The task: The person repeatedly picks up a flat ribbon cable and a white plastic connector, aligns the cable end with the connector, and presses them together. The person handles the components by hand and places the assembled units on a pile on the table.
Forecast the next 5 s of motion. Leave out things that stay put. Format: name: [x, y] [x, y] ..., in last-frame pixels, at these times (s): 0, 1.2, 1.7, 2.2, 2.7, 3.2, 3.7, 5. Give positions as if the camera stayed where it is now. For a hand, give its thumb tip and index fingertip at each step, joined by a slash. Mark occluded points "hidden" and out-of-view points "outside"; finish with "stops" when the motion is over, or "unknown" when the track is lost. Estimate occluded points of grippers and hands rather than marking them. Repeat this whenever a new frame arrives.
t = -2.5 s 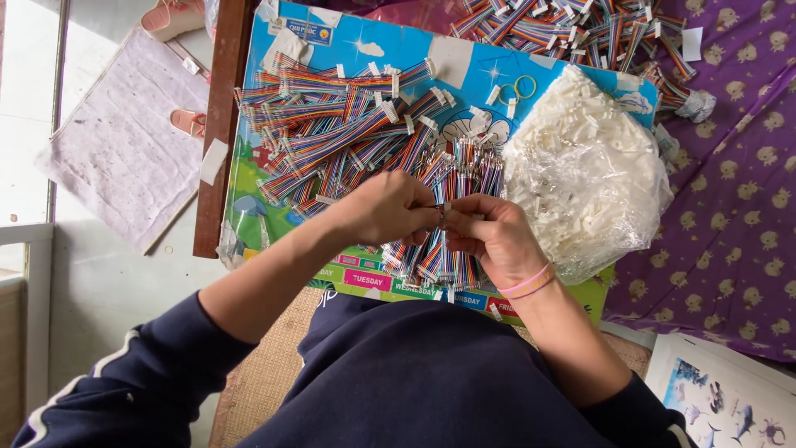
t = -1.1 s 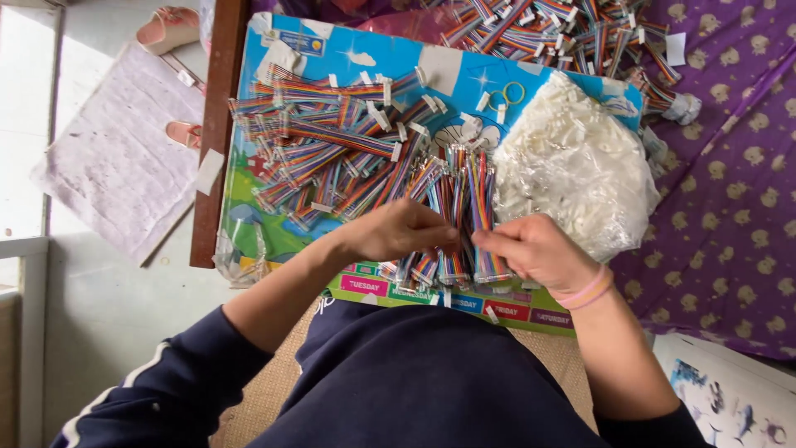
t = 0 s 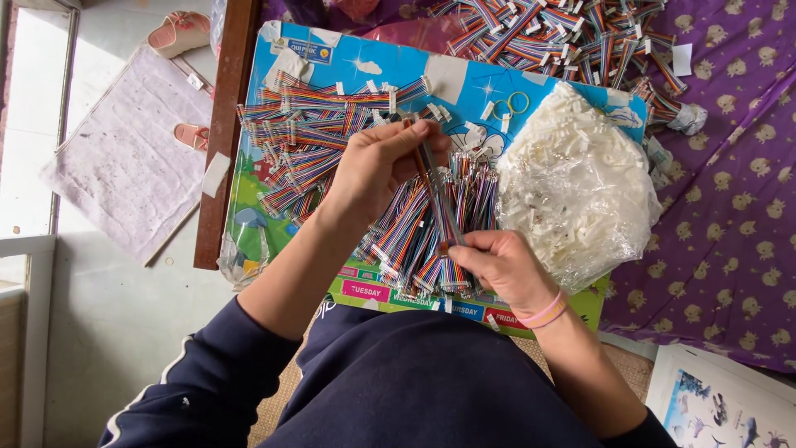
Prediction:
rainbow ribbon cable: [437, 189] [426, 256] [422, 260] [420, 243] [408, 253] [407, 258] [396, 259] [389, 255]
white plastic connector: hidden hidden hidden hidden [468, 226] [468, 236] [462, 240] [455, 236]
left hand: [429, 122]/[437, 130] [477, 227]/[470, 240] [474, 231]/[468, 241] [466, 215]/[464, 224] [459, 240]/[458, 249] [462, 251]/[461, 258] [447, 255]/[445, 260] [448, 253]/[446, 256]
right hand: [451, 254]/[446, 260] [473, 198]/[463, 207] [476, 204]/[465, 205] [484, 190]/[469, 201] [471, 235]/[460, 204] [467, 236]/[454, 216] [471, 242]/[457, 224] [464, 242]/[454, 228]

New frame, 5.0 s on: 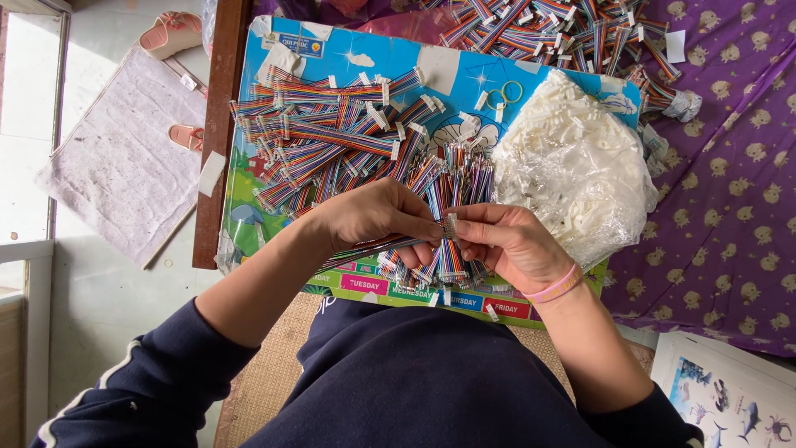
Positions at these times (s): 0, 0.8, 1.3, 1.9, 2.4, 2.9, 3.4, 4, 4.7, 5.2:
rainbow ribbon cable: [386, 245] [388, 245] [388, 248] [388, 249] [386, 252] [387, 239] [387, 231] [355, 167] stops
rainbow ribbon cable: hidden hidden hidden hidden hidden hidden hidden [445, 227] [473, 134] [438, 167]
white plastic connector: [451, 225] [452, 229] [454, 229] [453, 232] [450, 233] [451, 222] [449, 214] [406, 140] stops
left hand: [443, 240]/[442, 244] [443, 245]/[438, 248] [445, 243]/[443, 249] [446, 243]/[441, 254] [438, 241]/[436, 262] [442, 227]/[433, 253] [438, 214]/[427, 235] [436, 187]/[435, 176] [483, 179]/[470, 195] [438, 95]/[448, 105]
right hand: [460, 230]/[450, 217] [458, 232]/[452, 227] [457, 231]/[453, 224] [455, 236]/[452, 228] [449, 236]/[446, 230] [454, 229]/[451, 219] [453, 220]/[452, 212] [452, 266]/[468, 281] [484, 207]/[479, 227] [459, 233]/[462, 254]

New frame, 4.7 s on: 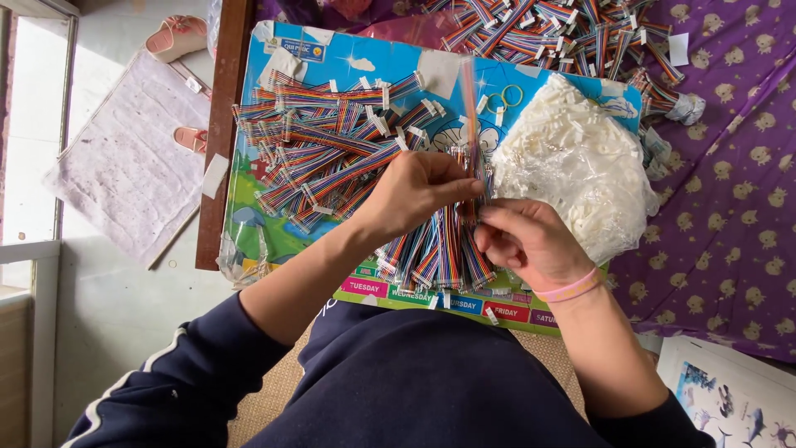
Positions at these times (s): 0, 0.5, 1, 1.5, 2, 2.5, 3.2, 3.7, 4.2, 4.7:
rainbow ribbon cable: [471, 139] [436, 172] [422, 231] [418, 231] [415, 231] [413, 223] [402, 229] [398, 231] [394, 227] [392, 226]
left hand: [480, 184]/[468, 200] [436, 101]/[446, 111] [475, 190]/[473, 205] [470, 190]/[471, 204] [465, 194]/[463, 207] [463, 187]/[463, 199] [459, 200]/[458, 213] [454, 204]/[453, 214] [452, 199]/[452, 210] [452, 210]/[452, 218]
right hand: [482, 212]/[477, 231] [457, 237]/[460, 258] [463, 160]/[463, 168] [465, 162]/[460, 170] [462, 166]/[453, 172] [466, 162]/[458, 173] [462, 195]/[452, 176] [460, 204]/[452, 184] [471, 190]/[461, 181] [468, 210]/[458, 201]

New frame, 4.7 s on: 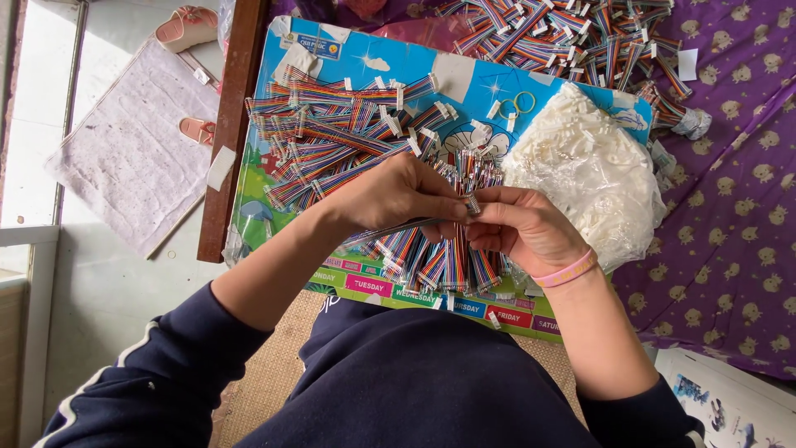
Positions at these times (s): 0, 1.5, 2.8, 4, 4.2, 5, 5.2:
rainbow ribbon cable: [403, 225] [392, 227] [390, 238] [387, 229] [390, 229] [394, 234] [394, 242]
white plastic connector: [473, 204] [462, 219] [458, 228] [474, 228] [477, 228] [477, 227] [469, 228]
left hand: [465, 211]/[464, 220] [451, 226]/[453, 230] [450, 242]/[448, 244] [451, 214]/[451, 220] [452, 215]/[452, 221] [454, 221]/[454, 229] [452, 240]/[452, 243]
right hand: [479, 213]/[469, 203] [472, 222]/[463, 210] [464, 230]/[454, 222] [471, 213]/[460, 212] [479, 210]/[466, 212] [481, 220]/[466, 213] [477, 230]/[464, 211]

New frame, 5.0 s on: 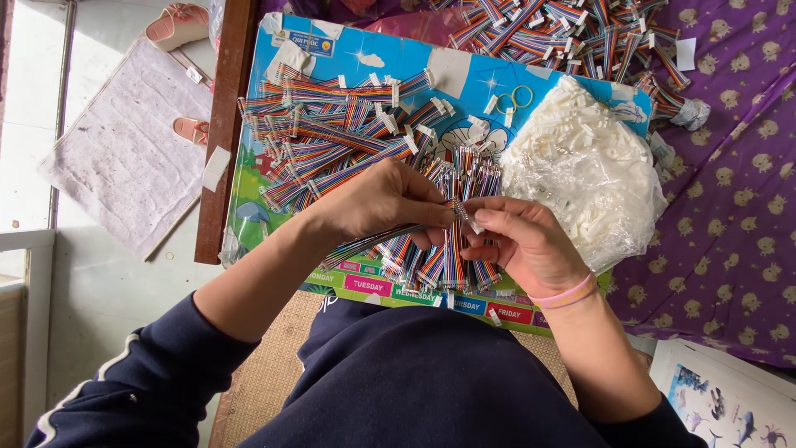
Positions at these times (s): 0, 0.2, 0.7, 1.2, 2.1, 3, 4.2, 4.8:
white plastic connector: [474, 224] [467, 225] [462, 234] [462, 236] [457, 234] [458, 237] [468, 241] [465, 243]
left hand: [451, 219]/[451, 227] [449, 238]/[449, 241] [451, 250]/[454, 251] [451, 249]/[453, 252] [448, 246]/[446, 250] [448, 244]/[440, 260] [455, 224]/[446, 244] [455, 217]/[440, 240]
right hand: [478, 217]/[463, 209] [475, 227]/[460, 207] [470, 237]/[455, 220] [471, 240]/[459, 225] [458, 235]/[452, 229] [457, 240]/[453, 234] [471, 239]/[460, 233] [466, 242]/[460, 237]

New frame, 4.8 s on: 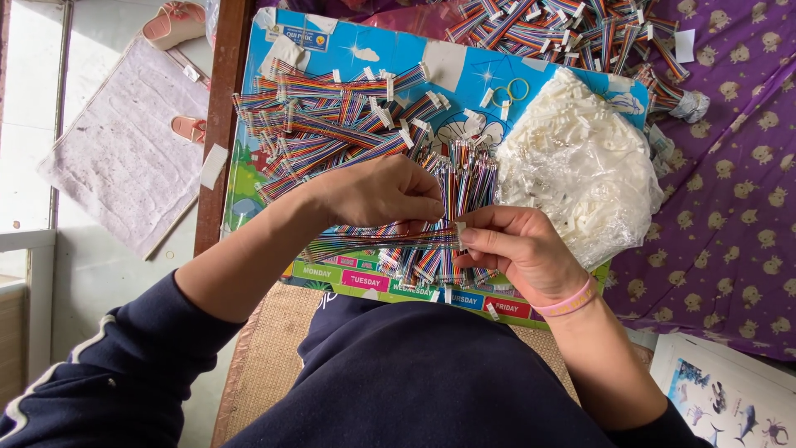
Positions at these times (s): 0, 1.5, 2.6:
white plastic connector: [460, 235] [463, 215] [454, 216]
right hand: [461, 234]/[455, 230] [464, 216]/[463, 208] [456, 216]/[451, 206]

